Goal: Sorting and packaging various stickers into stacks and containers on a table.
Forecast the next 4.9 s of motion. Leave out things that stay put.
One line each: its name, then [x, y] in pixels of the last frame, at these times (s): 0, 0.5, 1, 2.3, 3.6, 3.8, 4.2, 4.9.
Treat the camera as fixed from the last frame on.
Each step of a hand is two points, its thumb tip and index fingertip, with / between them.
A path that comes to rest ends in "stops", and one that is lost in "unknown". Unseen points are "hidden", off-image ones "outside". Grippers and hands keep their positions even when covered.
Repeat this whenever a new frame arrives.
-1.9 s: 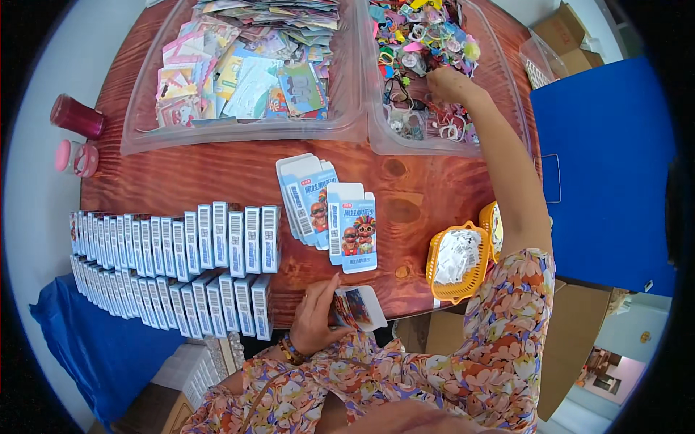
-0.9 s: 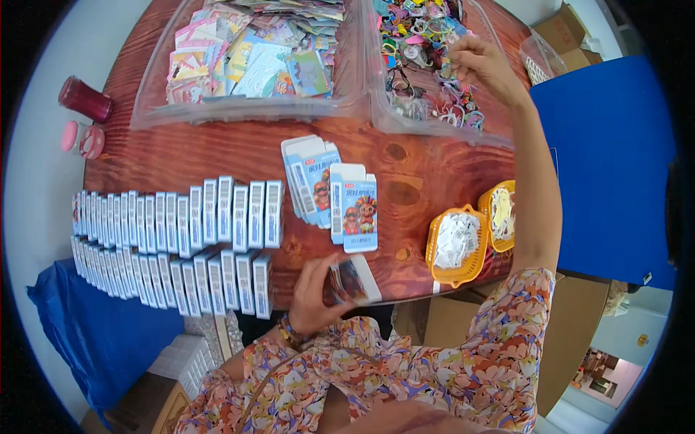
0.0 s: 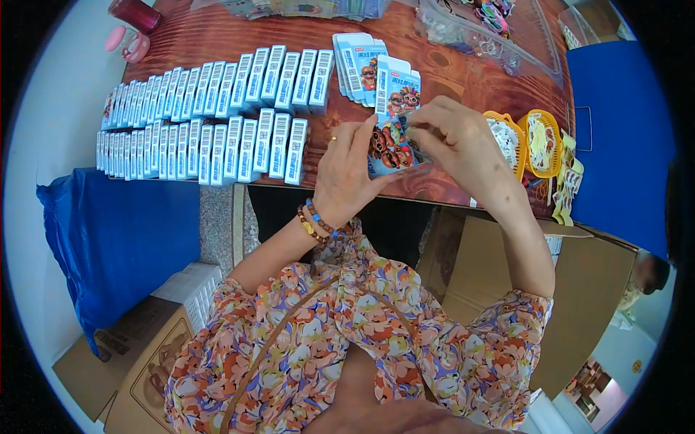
light blue cartoon carton: [391, 148] [390, 125] [407, 132] [446, 156] [430, 150] [432, 152] [423, 150] [419, 133]
small pale yellow picture sticker: hidden hidden hidden hidden hidden hidden [539, 130] [505, 115]
left hand: [399, 170]/[377, 116] [402, 162]/[368, 108] [407, 160]/[384, 108] [435, 179]/[432, 128] [428, 182]/[414, 126] [428, 182]/[414, 124] [422, 184]/[409, 123] [415, 163]/[396, 106]
right hand: [420, 130]/[415, 116] [454, 116]/[456, 96] [406, 158]/[428, 133] [516, 161]/[512, 158] [528, 141]/[533, 138] [534, 139]/[538, 140] [543, 141]/[547, 142] [518, 126]/[517, 119]

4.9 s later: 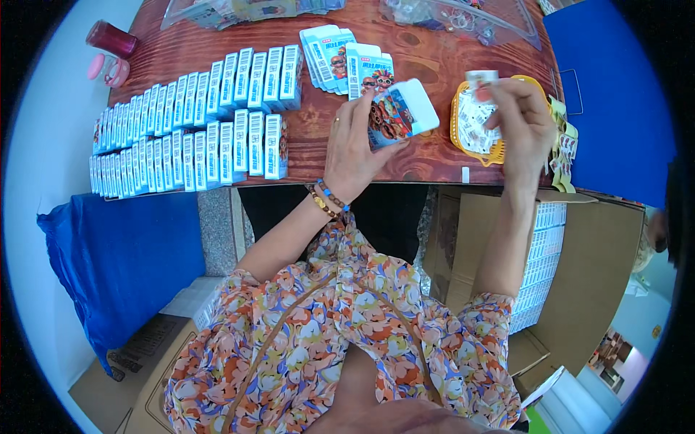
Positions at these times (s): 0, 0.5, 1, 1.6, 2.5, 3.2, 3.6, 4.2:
light blue cartoon carton: [397, 114] [387, 111] [386, 107] [396, 140] [377, 171] [373, 174] [377, 175] [379, 180]
left hand: [399, 145]/[370, 89] [397, 142]/[363, 89] [398, 137]/[360, 94] [378, 148]/[375, 113] [371, 166]/[360, 142] [373, 164]/[368, 131] [368, 159]/[373, 136] [373, 167]/[382, 144]
right hand: [496, 89]/[494, 83] [432, 111]/[428, 94] [405, 135]/[418, 110] [421, 144]/[416, 125] [401, 154]/[394, 140] [396, 164]/[385, 144] [405, 170]/[399, 143] [410, 167]/[401, 150]

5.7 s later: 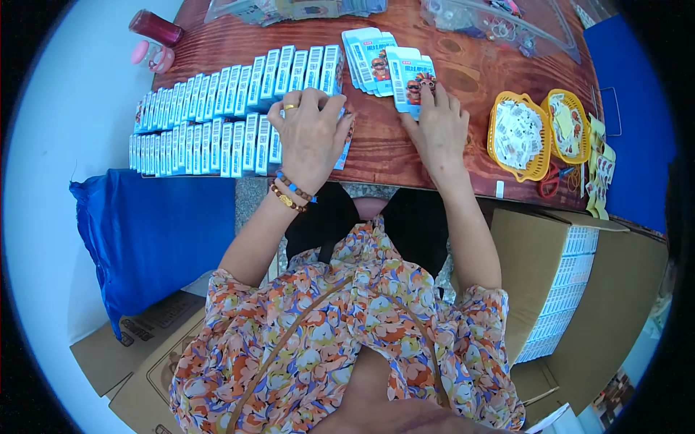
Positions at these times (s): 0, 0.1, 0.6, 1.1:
light blue cartoon carton: [412, 78] [419, 72] [406, 129] [438, 150]
left hand: [346, 120]/[342, 106] [349, 120]/[344, 104] [389, 140]/[392, 103] [429, 186]/[416, 117]
right hand: [404, 112]/[427, 88] [423, 111]/[437, 90] [431, 175]/[438, 142] [449, 137]/[445, 136]

